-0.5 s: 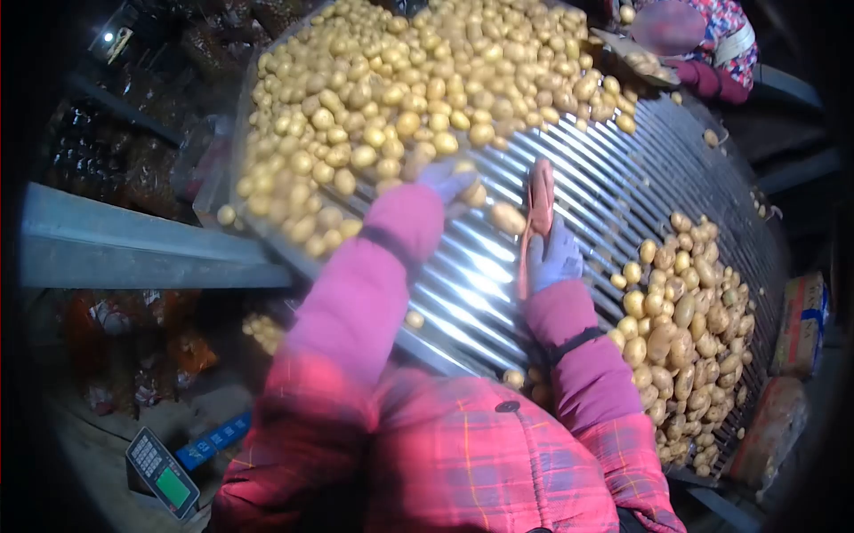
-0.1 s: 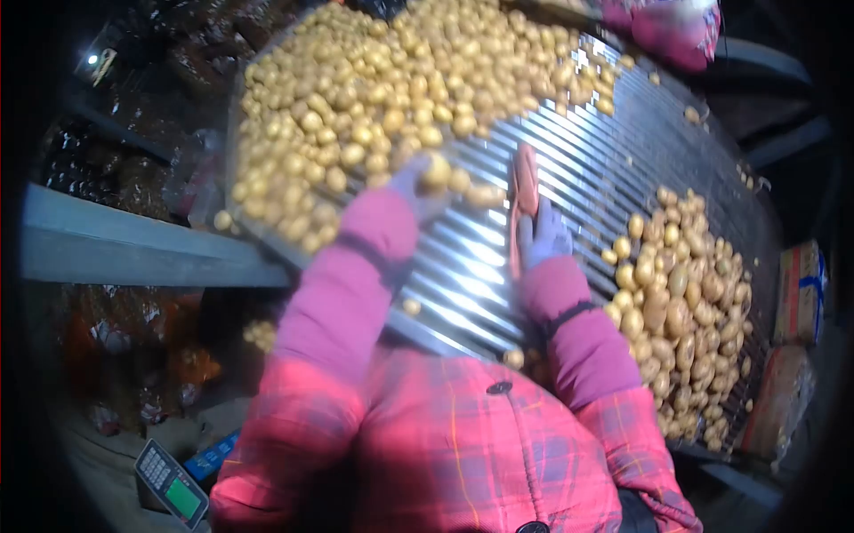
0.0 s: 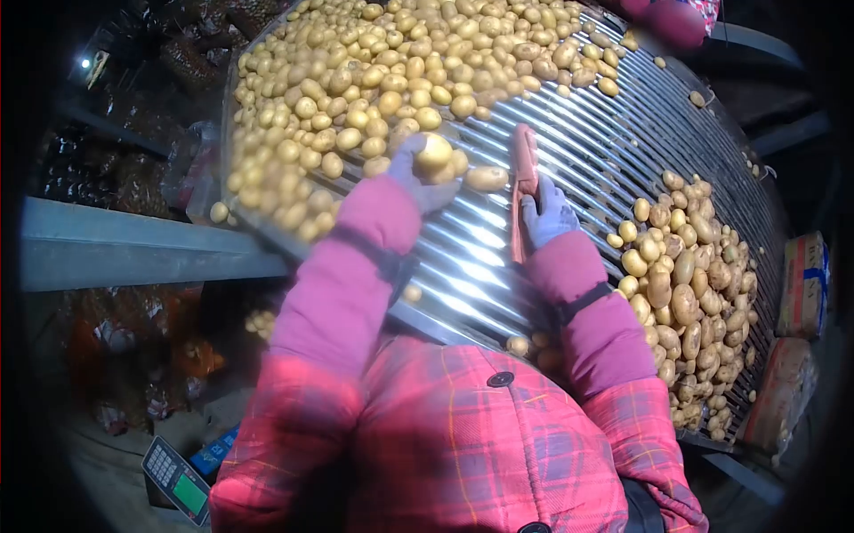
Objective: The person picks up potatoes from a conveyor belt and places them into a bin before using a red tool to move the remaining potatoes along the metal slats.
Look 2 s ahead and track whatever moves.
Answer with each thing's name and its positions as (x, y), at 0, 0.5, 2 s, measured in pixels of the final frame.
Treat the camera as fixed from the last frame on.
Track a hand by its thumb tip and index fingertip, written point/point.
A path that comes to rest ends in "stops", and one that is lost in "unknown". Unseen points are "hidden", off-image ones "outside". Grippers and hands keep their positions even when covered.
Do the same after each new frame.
red tool: (523, 184) (468, 217) (533, 238)
handful of yellow potatoes: (434, 156) (390, 155) hidden
oblong tan potato: (487, 177) (431, 152) hidden
left hand: (431, 161)/(430, 147) (343, 164)/(382, 150) (276, 334)/(272, 325)
right hand: (528, 197)/(539, 180) (466, 222)/(464, 193) (532, 248)/(539, 223)

